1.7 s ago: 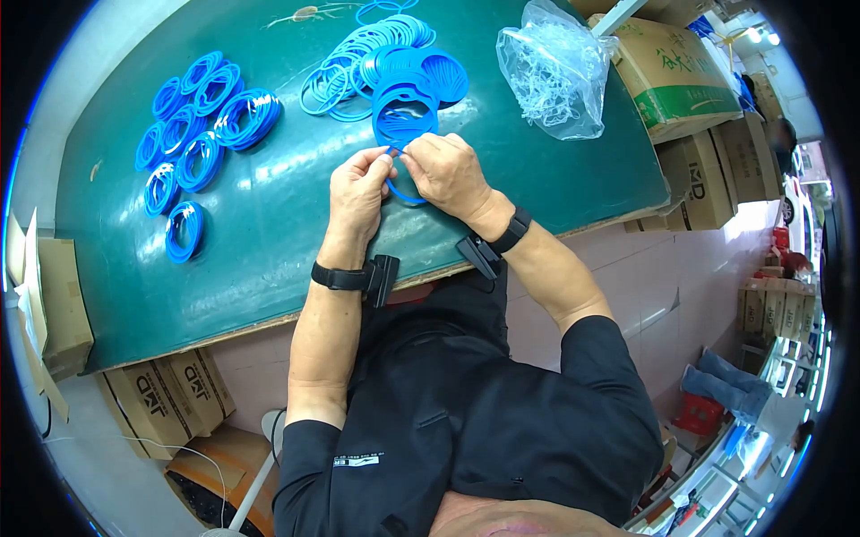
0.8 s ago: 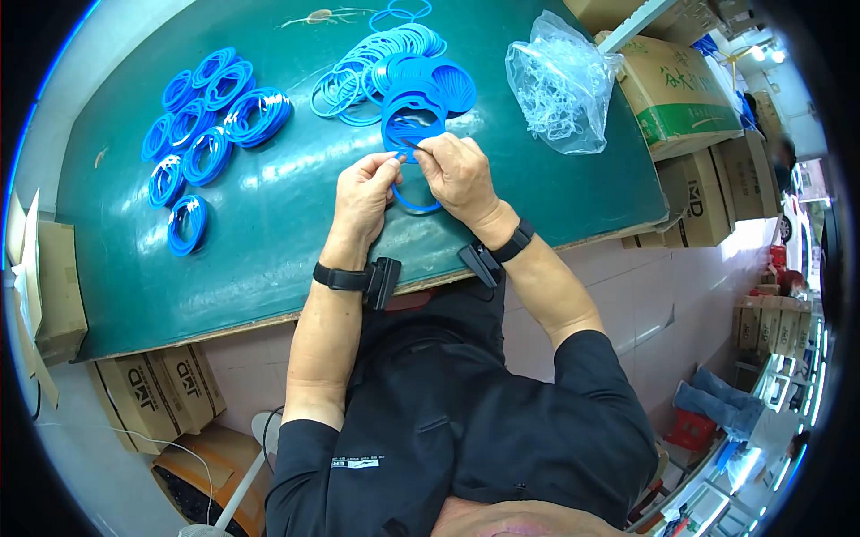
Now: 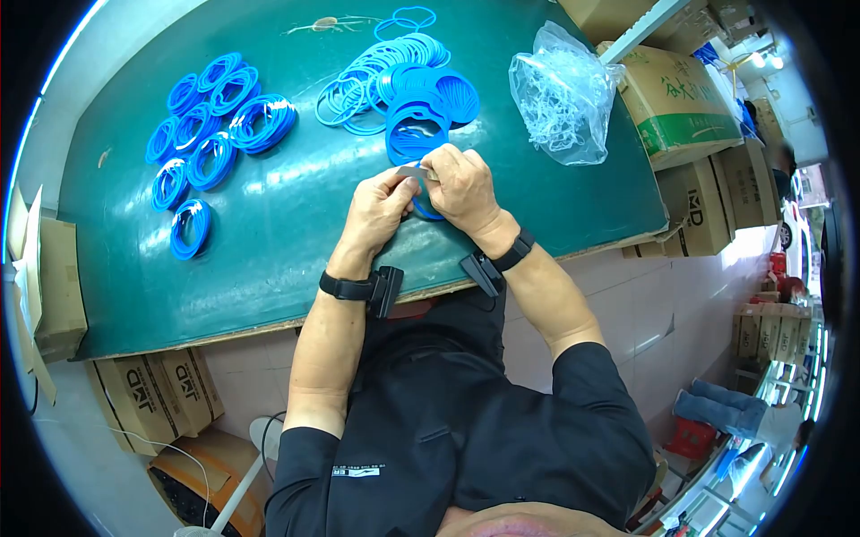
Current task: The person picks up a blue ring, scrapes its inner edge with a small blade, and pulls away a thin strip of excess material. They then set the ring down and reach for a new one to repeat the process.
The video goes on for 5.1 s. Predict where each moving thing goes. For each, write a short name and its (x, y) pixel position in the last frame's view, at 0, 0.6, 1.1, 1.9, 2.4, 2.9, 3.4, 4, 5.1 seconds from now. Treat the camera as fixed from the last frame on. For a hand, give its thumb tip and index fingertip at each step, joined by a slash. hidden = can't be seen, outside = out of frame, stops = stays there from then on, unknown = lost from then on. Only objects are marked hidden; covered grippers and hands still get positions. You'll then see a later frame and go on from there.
small metal blade: (414, 172) (420, 177) (454, 225) (596, 146) (559, 128) (578, 151) (539, 150) (486, 150) (446, 148)
blue ring: (430, 192) (422, 201) (397, 184) (380, 173) (383, 175) (384, 173) (205, 207) (190, 228) (190, 228)
thin clear strip: hidden hidden (419, 211) (551, 170) hidden hidden hidden hidden hidden
left hand: (417, 179)/(426, 174) (398, 172)/(408, 172) (365, 160)/(375, 167) (345, 159)/(355, 163) (347, 159)/(357, 165) (352, 158)/(359, 164) (180, 214)/(189, 217) (250, 176)/(248, 171) (401, 182)/(393, 176)
right hand: (429, 167)/(430, 166) (428, 179)/(430, 171) (448, 227)/(449, 220) (580, 144)/(585, 148) (560, 134)/(563, 116) (570, 149)/(575, 143) (514, 176)/(515, 173) (476, 155)/(480, 153) (439, 153)/(450, 155)

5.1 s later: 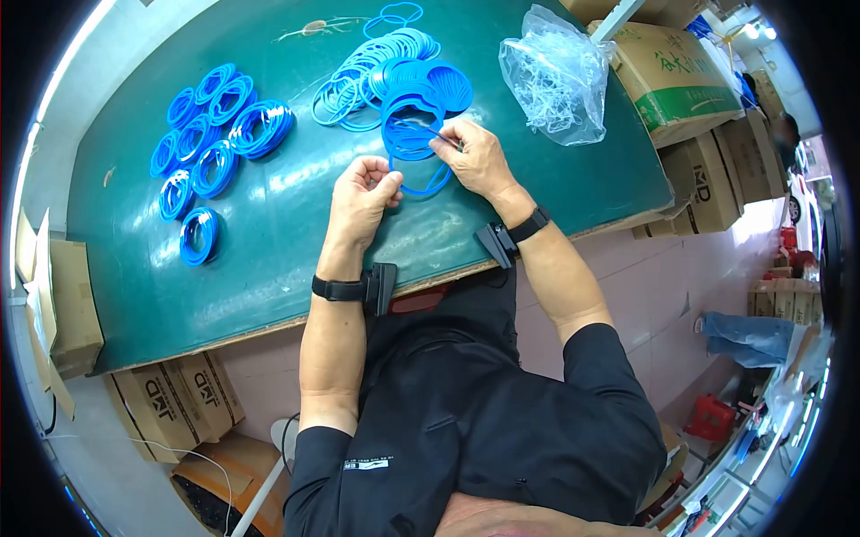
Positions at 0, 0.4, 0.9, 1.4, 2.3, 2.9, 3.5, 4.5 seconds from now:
small metal blade: (441, 137) (431, 149) (401, 153) (401, 158) (402, 156) (403, 155) (406, 170) (467, 202)
blue ring: (421, 165) (424, 183) (411, 183) (414, 184) (417, 184) (415, 185) (428, 186) (373, 162)
left hand: (398, 173)/(391, 168) (399, 176)/(403, 175) (392, 172)/(396, 173) (395, 172)/(400, 168) (394, 169)/(401, 166) (390, 168)/(398, 167) (410, 180)/(419, 180) (342, 164)/(348, 158)
right hand: (434, 142)/(446, 143) (423, 158)/(430, 157) (411, 160)/(418, 153) (410, 164)/(422, 169) (412, 168)/(414, 167) (412, 167)/(413, 162) (419, 165)/(419, 163) (462, 205)/(467, 198)

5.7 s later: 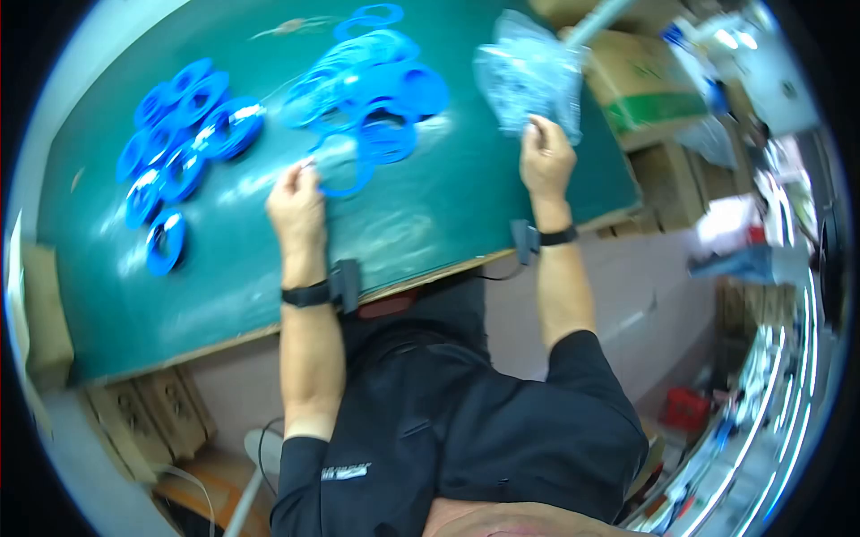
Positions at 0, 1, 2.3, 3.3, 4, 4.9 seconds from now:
small metal blade: (536, 128) (445, 133) (425, 126) (379, 148) stops
blue ring: (340, 164) (167, 242) stops
blue ring: hidden hidden (395, 152) (388, 178) stops
left hand: (307, 167)/(310, 160) (325, 146)/(311, 137) (377, 165)/(368, 162) (369, 171)/(374, 159) (368, 169)/(377, 156) (363, 165)/(371, 153)
right hand: (531, 128)/(531, 119) (438, 139)/(439, 134) (416, 134)/(423, 134) (389, 154)/(397, 153) (388, 157)/(395, 159) (390, 156)/(390, 153)

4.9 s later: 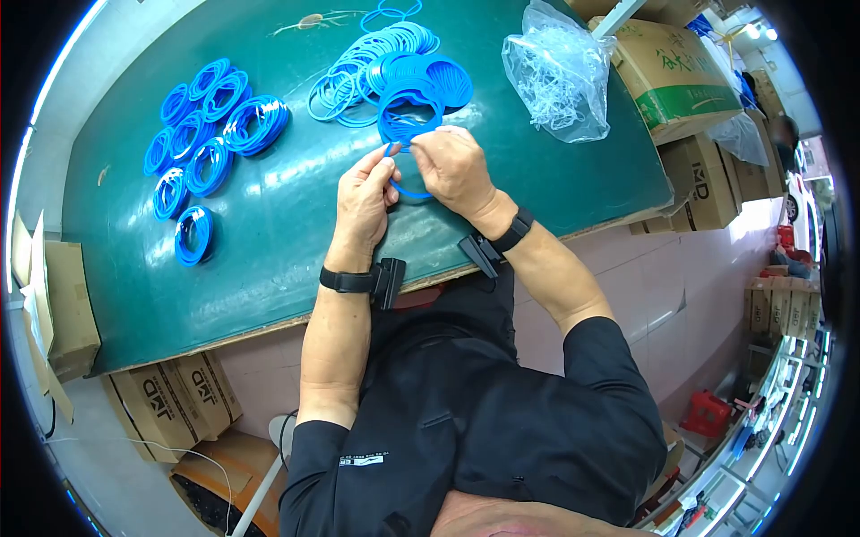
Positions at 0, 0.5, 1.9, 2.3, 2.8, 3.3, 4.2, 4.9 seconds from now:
small metal blade: (406, 146) (405, 160) (525, 175) (519, 196) (596, 98) (575, 116) hidden (452, 124)
blue ring: (414, 169) (422, 178) (337, 141) (320, 138) (326, 136) (334, 139) (187, 231) (193, 234)
thin clear strip: hidden hidden (436, 168) (422, 181) (521, 110) (515, 94) hidden hidden
left hand: (389, 159)/(397, 147) (402, 166)/(412, 156) (311, 158)/(316, 158) (300, 160)/(305, 159) (300, 158)/(309, 155) (307, 157)/(314, 155) (182, 222)/(172, 226) (378, 125)/(366, 121)
right hand: (415, 150)/(416, 147) (417, 156)/(416, 150) (507, 174)/(515, 174) (499, 190)/(506, 191) (583, 93)/(587, 96) (569, 118)/(573, 106) (506, 151)/(505, 144) (441, 130)/(449, 118)

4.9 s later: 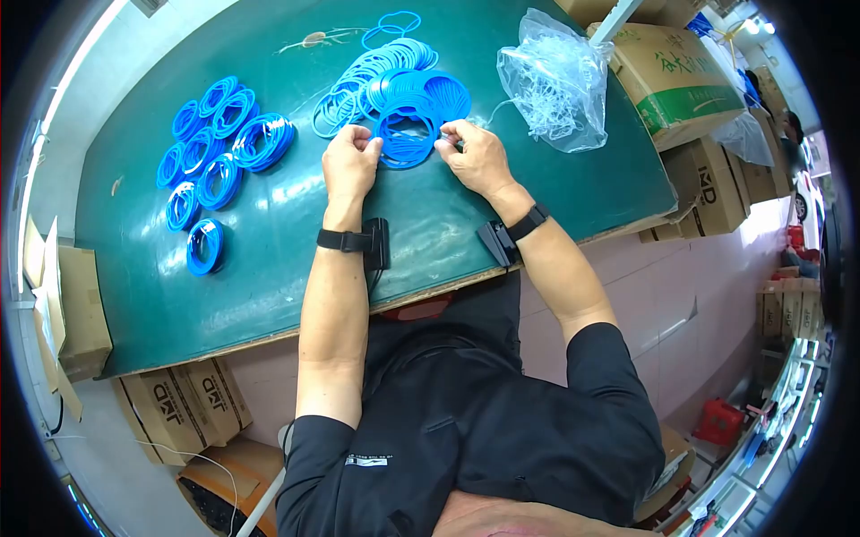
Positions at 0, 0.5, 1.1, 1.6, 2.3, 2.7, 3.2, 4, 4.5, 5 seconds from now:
small metal blade: (449, 138) (427, 149) (395, 159) (389, 166) (390, 164) (393, 160) (391, 167) (398, 171) (434, 196) (582, 140)
blue ring: (407, 136) (408, 181) (405, 186) (405, 185) (405, 184) (405, 184) (412, 191) (404, 184) (354, 170) (347, 164)
thin clear strip: hidden hidden hidden hidden hidden hidden hidden hidden (397, 190) (558, 146)
left hand: (379, 141)/(367, 138) (385, 175)/(387, 171) (384, 181)/(388, 171) (382, 178)/(388, 165) (381, 178)/(389, 163) (382, 178)/(390, 164) (390, 181)/(397, 172) (377, 176)/(387, 168) (327, 172)/(332, 168) (318, 173)/(321, 169)
right hand: (439, 145)/(446, 133) (425, 158)/(430, 155) (403, 165)/(408, 160) (400, 173)/(405, 172) (401, 170)/(401, 167) (404, 167)/(405, 164) (404, 168)/(401, 160) (407, 174)/(405, 167) (430, 200)/(433, 192) (570, 134)/(575, 139)

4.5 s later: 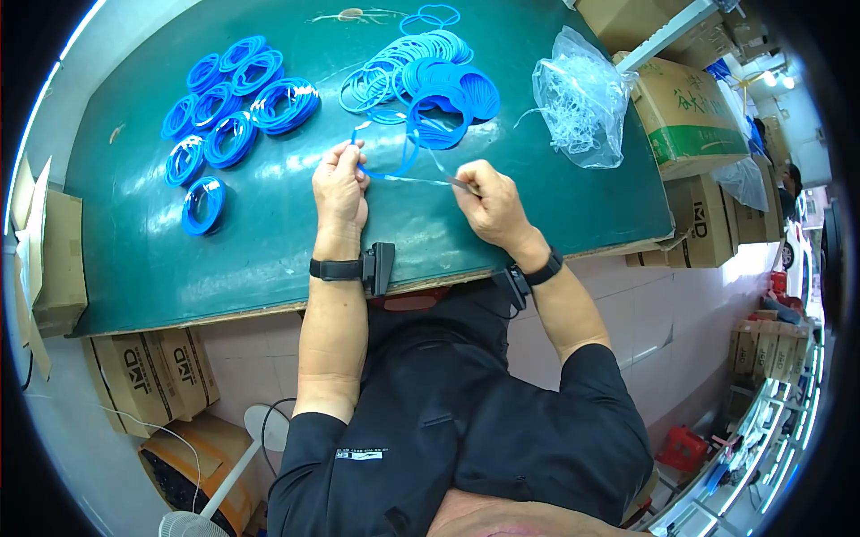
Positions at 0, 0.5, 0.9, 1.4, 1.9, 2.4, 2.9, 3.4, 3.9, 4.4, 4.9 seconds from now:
small metal blade: (464, 187) (606, 159) (590, 136) hidden hidden hidden (540, 164) (473, 136) (458, 155) (433, 141) (434, 146)
blue ring: (384, 148) (374, 140) (376, 142) (311, 147) (206, 196) (219, 191) stops
blue ring: hidden hidden hidden hidden hidden (439, 113) (438, 121) (442, 157) (437, 188) (436, 184) (442, 180)
thin clear strip: (427, 175) (583, 160) hidden hidden hidden hidden hidden hidden hidden hidden hidden
left hand: (355, 145)/(359, 142) (344, 145)/(347, 142) (346, 146)/(348, 142) (283, 157)/(284, 152) (190, 201)/(172, 203) (415, 121)/(398, 117) (408, 122)/(398, 120) (415, 159)/(409, 157) (420, 163)/(427, 165) (415, 161)/(422, 158) (421, 162)/(431, 156)
right hand: (458, 189)/(464, 182) (595, 151)/(598, 156) (586, 141)/(591, 125) (579, 143)/(584, 133) (555, 148)/(554, 142) (531, 157)/(530, 154) (527, 157)/(528, 154) (463, 143)/(466, 145) (451, 165)/(454, 160) (444, 153)/(448, 149) (441, 158)/(448, 160)

